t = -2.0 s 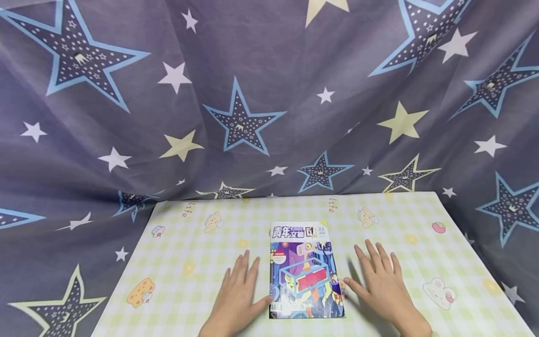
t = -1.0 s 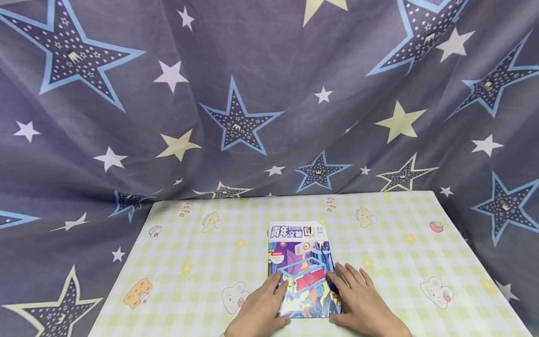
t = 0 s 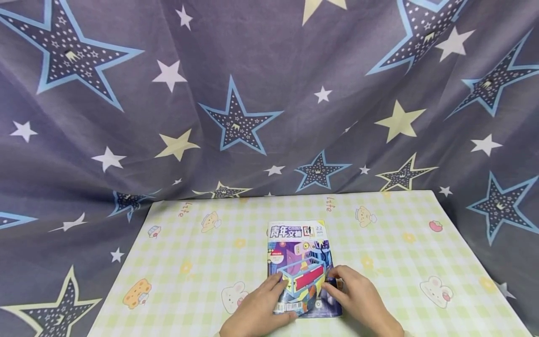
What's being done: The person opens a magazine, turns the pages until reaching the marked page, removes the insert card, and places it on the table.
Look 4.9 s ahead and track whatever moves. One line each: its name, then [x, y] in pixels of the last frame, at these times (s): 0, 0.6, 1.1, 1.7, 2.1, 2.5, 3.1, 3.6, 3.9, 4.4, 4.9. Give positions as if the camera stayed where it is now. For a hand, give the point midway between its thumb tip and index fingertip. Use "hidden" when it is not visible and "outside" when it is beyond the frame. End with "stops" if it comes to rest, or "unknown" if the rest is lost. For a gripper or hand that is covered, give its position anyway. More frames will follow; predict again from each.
colorful magazine: [301, 267] [298, 266] [295, 266] [270, 267] stops
left hand: [286, 293] [280, 271] [249, 273] [196, 293] [190, 302] [192, 300] [204, 283] [247, 267] [270, 268] [275, 271] [245, 274]
right hand: [317, 280] [294, 278] [309, 281] [315, 294] [315, 298] [315, 299] [320, 278] [311, 275] [297, 274] [292, 274] [306, 278]

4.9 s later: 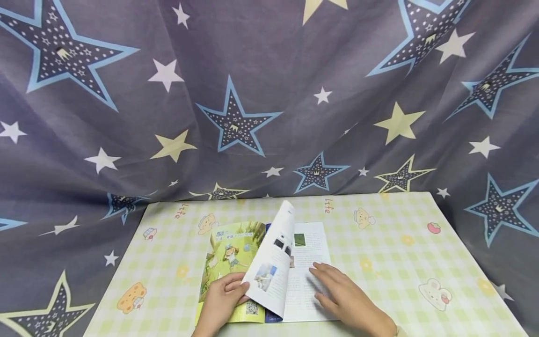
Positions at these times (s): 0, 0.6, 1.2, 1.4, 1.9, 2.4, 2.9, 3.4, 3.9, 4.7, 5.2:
left hand: [243, 277] [198, 296] [196, 287] [196, 285] [207, 279] [241, 270] [267, 268] [276, 274] [257, 275] [200, 292] [191, 296]
right hand: [305, 281] [309, 297] [309, 302] [311, 303] [312, 295] [320, 287] [303, 280] [291, 289] [298, 289] [309, 300] [308, 301]

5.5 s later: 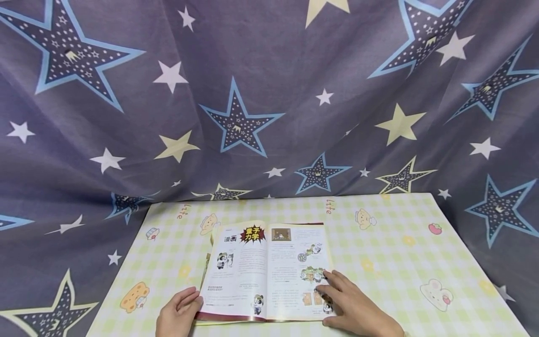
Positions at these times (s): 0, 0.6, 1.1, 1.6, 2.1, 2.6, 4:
left hand: [193, 290] [204, 279] [247, 265] [268, 271] [262, 277] [225, 280] [204, 282]
right hand: [311, 302] [317, 286] [313, 276] [288, 284] [288, 288] [304, 294] [319, 284]

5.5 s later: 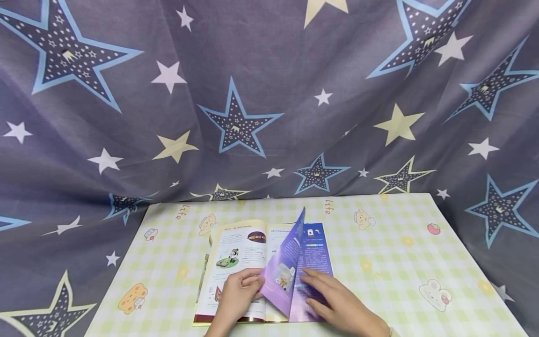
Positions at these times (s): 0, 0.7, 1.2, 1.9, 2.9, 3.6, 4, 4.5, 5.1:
left hand: [258, 273] [202, 290] [193, 299] [192, 289] [254, 271] [275, 271] [247, 270] [211, 280] [197, 289]
right hand: [296, 288] [312, 301] [313, 305] [313, 299] [304, 284] [292, 288] [304, 291] [310, 302] [309, 302]

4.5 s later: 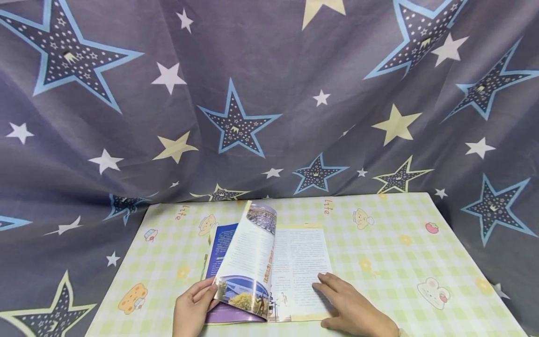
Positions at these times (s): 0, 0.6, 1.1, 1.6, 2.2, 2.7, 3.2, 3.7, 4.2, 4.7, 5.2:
left hand: [211, 280] [197, 288] [191, 288] [198, 280] [251, 267] [274, 277] [252, 277] [218, 284] [195, 289] [192, 284] [197, 281]
right hand: [310, 301] [308, 301] [312, 296] [315, 282] [302, 275] [292, 281] [302, 283] [307, 296] [305, 299] [310, 297] [315, 286]

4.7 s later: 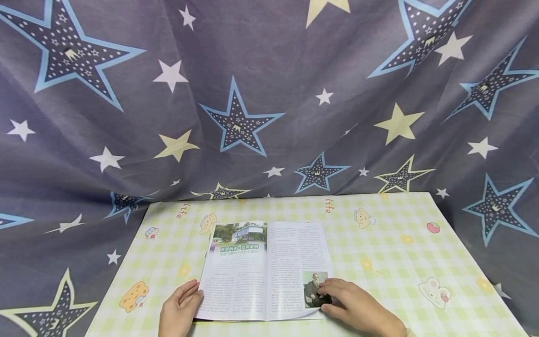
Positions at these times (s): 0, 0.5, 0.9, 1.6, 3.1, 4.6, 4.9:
left hand: [193, 283] [198, 280] [217, 274] [272, 273] [199, 288] [257, 265] [269, 269]
right hand: [311, 297] [317, 285] [317, 285] [289, 289] [302, 300] [293, 282] [283, 284]

